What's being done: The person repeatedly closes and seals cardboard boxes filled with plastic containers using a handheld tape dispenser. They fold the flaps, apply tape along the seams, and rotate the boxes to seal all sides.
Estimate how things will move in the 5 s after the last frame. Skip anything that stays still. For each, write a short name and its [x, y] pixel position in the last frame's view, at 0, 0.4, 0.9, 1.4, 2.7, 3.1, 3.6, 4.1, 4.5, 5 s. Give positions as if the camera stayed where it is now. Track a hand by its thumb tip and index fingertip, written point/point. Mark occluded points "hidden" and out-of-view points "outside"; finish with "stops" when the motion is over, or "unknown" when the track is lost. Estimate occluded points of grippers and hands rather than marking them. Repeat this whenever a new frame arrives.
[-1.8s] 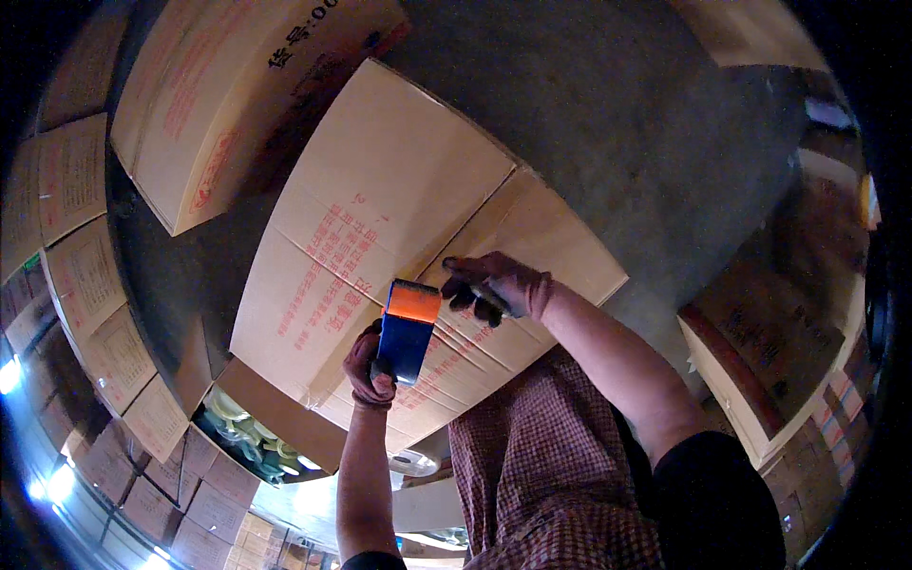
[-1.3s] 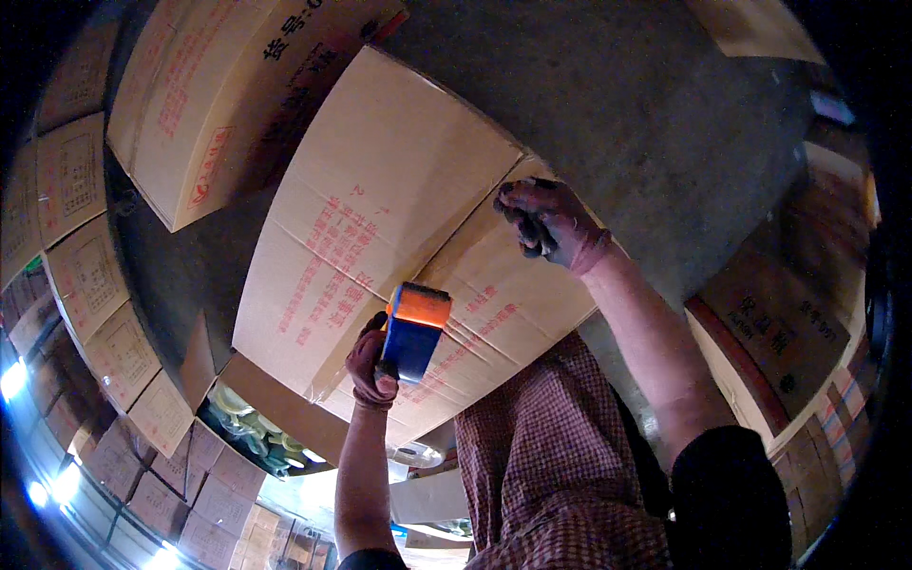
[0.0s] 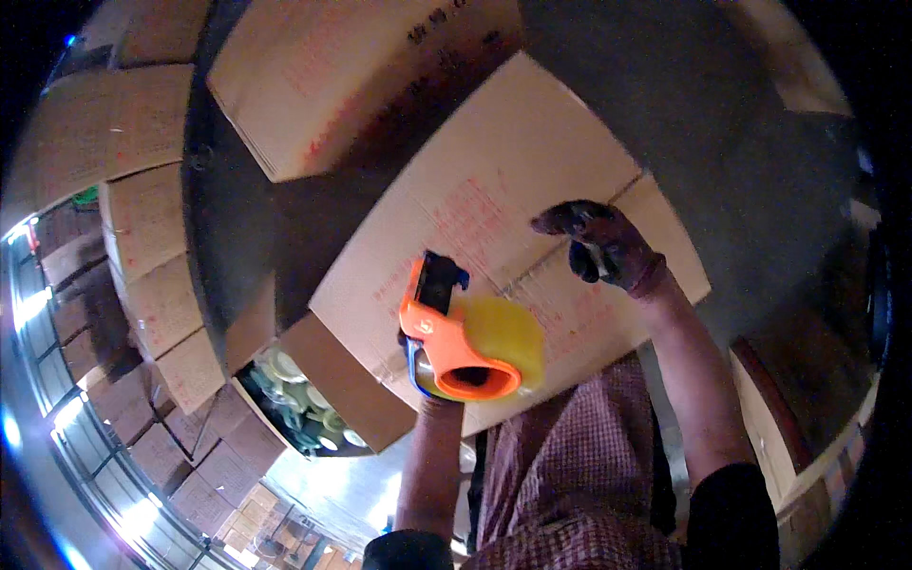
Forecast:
blue and orange tape dispenser: [467, 339] [433, 373] [444, 357] [487, 349] [544, 280] [557, 266] [361, 405] [391, 371] [410, 362] [408, 378]
large cardboard box with red print: [506, 249] [506, 249] [506, 249] [506, 249] [515, 256] [518, 256] [483, 286] [489, 284] [504, 262] [530, 243]
left hand: [406, 317]/[430, 274] [364, 368]/[417, 306] [380, 362]/[404, 346] [422, 372]/[452, 337] [517, 293]/[505, 293] [542, 283]/[532, 279] [368, 429]/[356, 414] [399, 382]/[388, 379] [404, 353]/[413, 354] [388, 369]/[407, 362]
right hand: [578, 233]/[553, 224] [457, 343]/[446, 329] [494, 324]/[484, 324] [540, 312]/[540, 312] [634, 180]/[644, 172] [667, 165]/[665, 165] [695, 179]/[680, 172] [543, 239]/[528, 246] [528, 237]/[519, 244] [685, 170]/[695, 155]

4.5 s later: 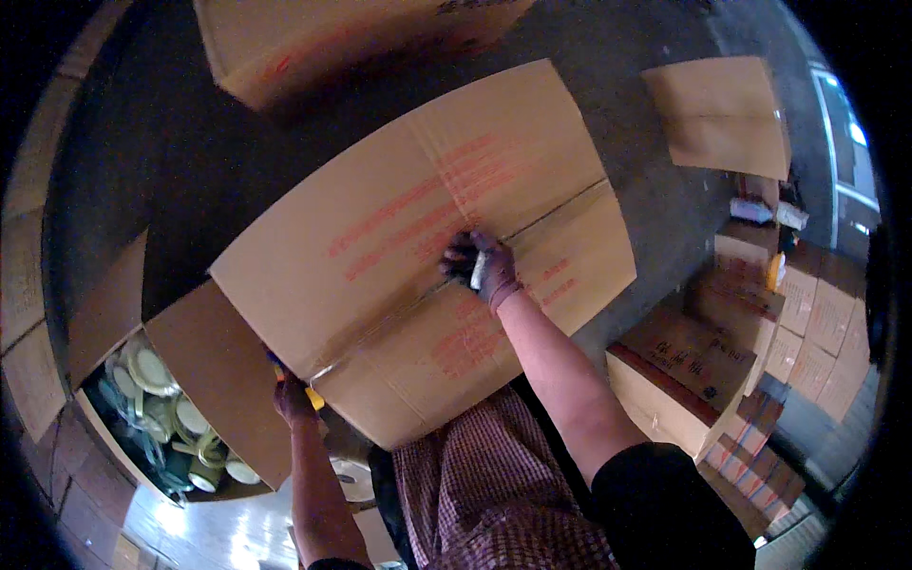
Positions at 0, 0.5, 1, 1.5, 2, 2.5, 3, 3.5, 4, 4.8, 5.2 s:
blue and orange tape dispenser: [295, 380] [304, 398] [317, 422] [337, 453] [463, 428] [490, 428] [507, 386] [490, 403] [493, 376] [487, 357] [482, 356]
large cardboard box with red print: [435, 256] [432, 252] [406, 277] [403, 276] [403, 267] stops
left hand: [288, 370]/[296, 372] [266, 392]/[283, 384] [262, 427]/[272, 417] [347, 499]/[338, 474] [499, 483]/[454, 455] [536, 463]/[487, 454] [539, 439]/[499, 411] [523, 454]/[486, 423] [525, 410]/[494, 402] [509, 385]/[488, 378] [502, 383]/[492, 378]
right hand: [474, 229]/[459, 236] [602, 192]/[609, 183] [598, 189]/[598, 183] [564, 200]/[561, 198] [479, 316]/[459, 341] [492, 383]/[477, 383] [492, 336]/[484, 340] [472, 324]/[456, 334] [448, 238]/[443, 246] [371, 157]/[371, 153] [363, 203]/[362, 226]

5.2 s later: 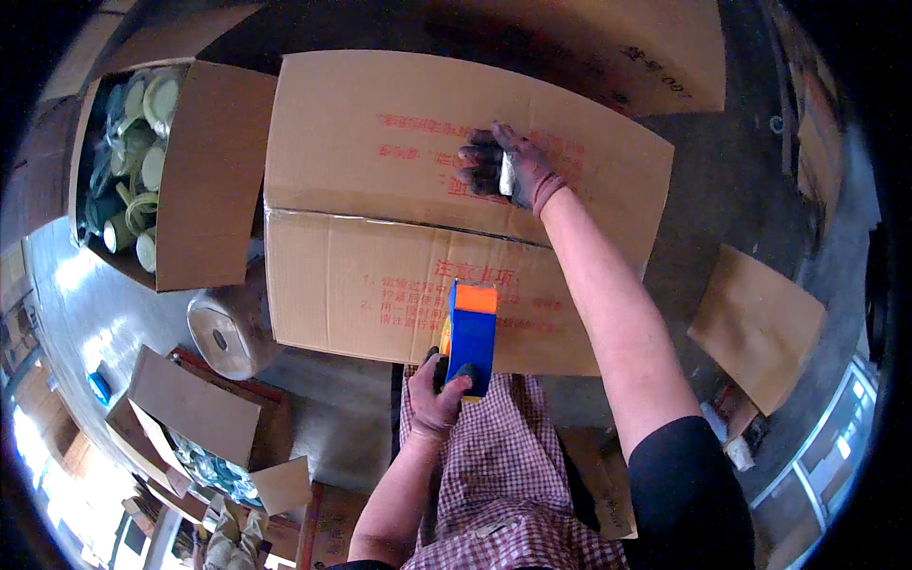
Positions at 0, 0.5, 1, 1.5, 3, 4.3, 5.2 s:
blue and orange tape dispenser: [469, 338] [469, 341] [456, 379] [454, 390] [274, 242] [490, 366] [721, 372]
large cardboard box with red print: [459, 214] [459, 214] [459, 214] [459, 214] [473, 226] [476, 199] [663, 236]
left hand: [468, 376]/[457, 366] [469, 377]/[459, 365] [456, 409]/[441, 390] [455, 414]/[443, 406] [255, 233]/[266, 233] [482, 470]/[430, 408] [691, 411]/[676, 368]
right hand: [501, 122]/[478, 139] [488, 251]/[476, 227] [472, 311]/[474, 295] [459, 318]/[463, 311] [672, 304]/[673, 297] [674, 310]/[666, 301] [724, 388]/[720, 382]

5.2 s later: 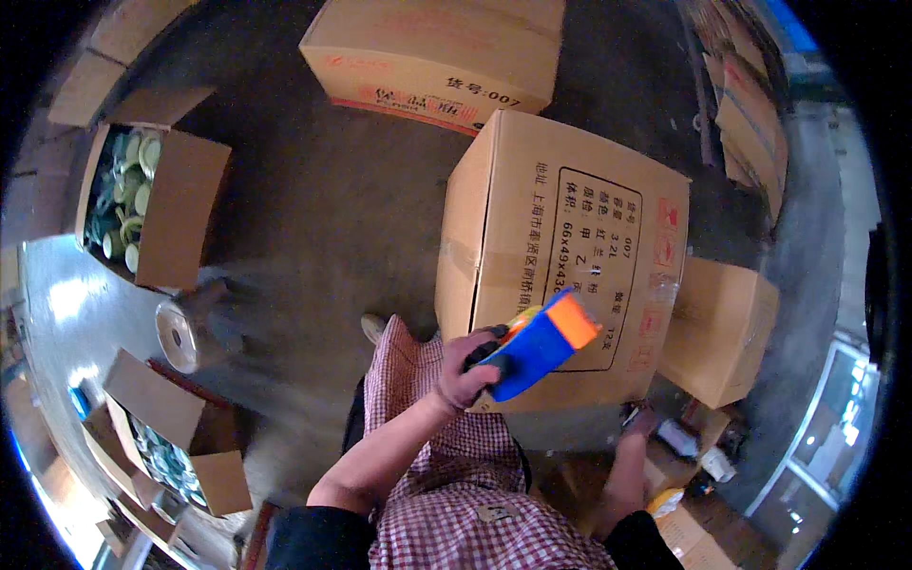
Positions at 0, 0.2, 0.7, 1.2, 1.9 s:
blue and orange tape dispenser: [536, 348] [403, 353] [347, 362] [379, 333] [426, 288]
large cardboard box with red print: [563, 264] [547, 263] [536, 264] stops
left hand: [486, 381]/[492, 351] [361, 400]/[398, 378] [317, 410]/[347, 384] [365, 363]/[378, 365] [412, 280]/[427, 295]
right hand: [641, 396]/[637, 392] [640, 365]/[637, 361] [350, 295]/[357, 310] [381, 241]/[393, 241] [460, 203]/[466, 189]

